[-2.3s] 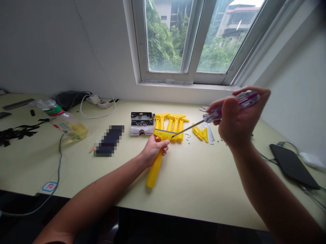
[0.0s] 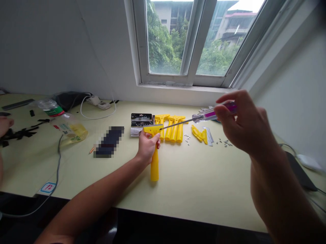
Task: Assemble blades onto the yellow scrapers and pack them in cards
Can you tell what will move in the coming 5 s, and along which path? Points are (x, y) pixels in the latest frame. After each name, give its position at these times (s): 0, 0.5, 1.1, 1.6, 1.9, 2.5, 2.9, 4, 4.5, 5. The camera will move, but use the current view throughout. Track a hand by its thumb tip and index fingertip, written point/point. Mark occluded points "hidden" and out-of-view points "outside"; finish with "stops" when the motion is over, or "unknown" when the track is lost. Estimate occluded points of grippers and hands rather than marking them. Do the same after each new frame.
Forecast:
yellow scraper with blade: (154, 152) (153, 151) (153, 151) (153, 151) (154, 152) (154, 153) (154, 152) (159, 160) (163, 158) (160, 155)
purple-handled screwdriver: (200, 118) (196, 117) (195, 118) (197, 117) (200, 118) (200, 122) (239, 117) (195, 160) stops
left hand: (162, 133)/(153, 131) (161, 132)/(152, 130) (160, 131)/(152, 129) (162, 132)/(153, 130) (162, 132)/(158, 128) (162, 133)/(159, 126) (161, 131)/(159, 135) (166, 139)/(170, 136) (163, 135)/(175, 135) (170, 136)/(170, 130)
right hand: (211, 116)/(212, 99) (210, 114)/(210, 101) (207, 117)/(207, 101) (209, 117)/(210, 100) (211, 119)/(213, 101) (209, 128)/(213, 114) (252, 128)/(266, 113) (189, 144)/(189, 146) (192, 143)/(193, 145) (186, 140)/(183, 139)

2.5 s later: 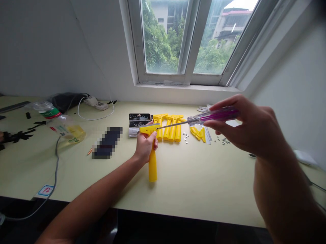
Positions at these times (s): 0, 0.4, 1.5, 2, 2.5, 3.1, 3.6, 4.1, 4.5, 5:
yellow scraper with blade: (152, 152) (153, 151) (157, 159) (161, 157) (158, 154) (159, 155) (156, 155) (157, 154) (157, 151) (163, 133)
purple-handled screwdriver: (196, 120) (234, 114) (194, 158) stops
left hand: (160, 132)/(157, 125) (159, 130)/(158, 134) (164, 138)/(169, 135) (161, 134)/(173, 134) (167, 134)/(168, 129) (170, 136)/(171, 132) (171, 140)/(170, 134) (171, 139)/(168, 133) (167, 136)/(156, 120) (167, 142)/(175, 133)
right hand: (206, 126)/(210, 112) (248, 125)/(261, 110) (188, 142)/(188, 144) (191, 142)/(192, 144) (184, 138)/(181, 137) (175, 139)/(176, 137) (172, 141)/(167, 134) (169, 139)/(166, 132) (170, 136)/(167, 128) (174, 133)/(170, 124)

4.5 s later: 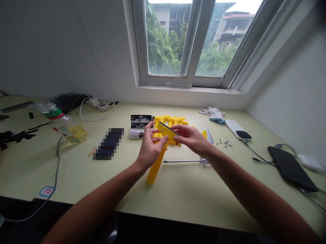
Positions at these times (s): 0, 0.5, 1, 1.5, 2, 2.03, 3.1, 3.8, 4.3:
yellow scraper with blade: (159, 154) (165, 136) (162, 145) (157, 153) (161, 156) (160, 156) (165, 169) (166, 171) (158, 158)
left hand: (169, 138)/(158, 123) (169, 145)/(177, 136) (169, 143)/(171, 139) (167, 133)/(162, 134) (172, 138)/(167, 138) (172, 138)/(167, 138) (183, 151)/(178, 150) (185, 157)/(182, 156) (170, 138)/(167, 139)
right hand: (173, 138)/(169, 131) (176, 135)/(172, 126) (190, 126)/(180, 124) (223, 141)/(219, 140) (223, 141)/(221, 143) (223, 141)/(221, 143) (183, 149)/(179, 148) (182, 154)/(182, 151) (214, 165)/(206, 157)

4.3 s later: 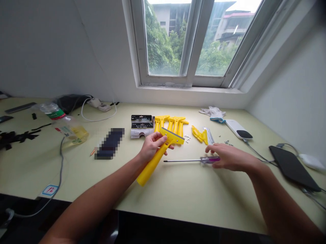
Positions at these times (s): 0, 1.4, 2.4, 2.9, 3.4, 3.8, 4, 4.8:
yellow scraper with blade: (157, 157) (162, 162) (162, 162) (161, 160) (159, 158) (155, 153) stops
purple-handled screwdriver: (195, 161) (225, 116) (220, 118) (210, 118) (211, 120) (201, 117) (201, 116) (199, 120)
left hand: (170, 137)/(167, 138) (175, 143)/(171, 145) (176, 143)/(171, 145) (172, 140)/(166, 141) (168, 136)/(162, 138) (163, 132)/(158, 133) stops
right hand: (214, 164)/(206, 155) (283, 91)/(255, 93) (262, 94)/(245, 95) (227, 109)/(224, 91) (223, 110)/(226, 98) (215, 115)/(214, 99) (215, 114)/(213, 98) (213, 118)/(211, 98)

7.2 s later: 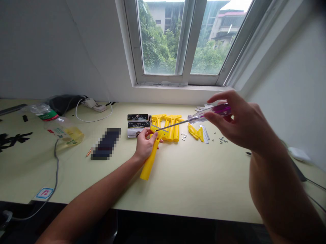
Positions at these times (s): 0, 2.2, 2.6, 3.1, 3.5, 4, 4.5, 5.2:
yellow scraper with blade: (152, 152) (152, 143) (140, 131) (140, 132) (138, 130) (136, 126) (152, 131) (158, 136)
purple-handled screwdriver: (195, 119) (189, 161) stops
black and white packaging card: (138, 125) (138, 125) (138, 125) (144, 125) (144, 122) (162, 137) (162, 148) (165, 149)
left hand: (160, 131)/(155, 132) (155, 131)/(148, 130) (141, 121)/(134, 122) (140, 120)/(134, 121) (138, 119)/(131, 119) (136, 115)/(128, 115) (151, 123)/(147, 121) (156, 127)/(152, 126)
right hand: (205, 119)/(205, 98) (197, 174)/(180, 159) (150, 121)/(150, 121) (143, 128)/(148, 127) (147, 120)/(152, 124) (173, 130)/(174, 133) (173, 141)/(172, 142) (171, 147)/(173, 134)

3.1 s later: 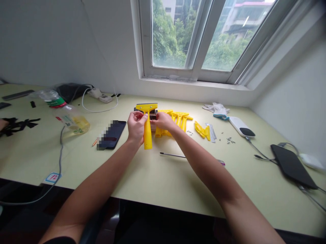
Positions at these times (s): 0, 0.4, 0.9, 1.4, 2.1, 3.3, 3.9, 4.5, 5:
yellow scraper with blade: (147, 125) (146, 123) (144, 120) (160, 126) (166, 131) (190, 155) (177, 160) (180, 109) (177, 103)
black and white packaging card: (153, 119) (155, 116) (174, 132) (174, 144) (175, 145) (185, 130) (178, 133) (195, 95) (188, 103)
left hand: (149, 114)/(142, 114) (147, 112)/(140, 112) (145, 108)/(137, 107) (161, 117)/(156, 115) (165, 122)/(161, 121) (170, 125)/(169, 115) (171, 127)/(169, 123) (161, 122)/(160, 117) (168, 129)/(170, 129)
right hand: (150, 122)/(155, 122) (155, 114)/(160, 119) (183, 126)/(183, 129) (183, 137)/(180, 138) (180, 143)/(182, 131) (191, 128)/(200, 116) (187, 129)/(184, 128) (201, 96)/(201, 96) (192, 100)/(192, 102)

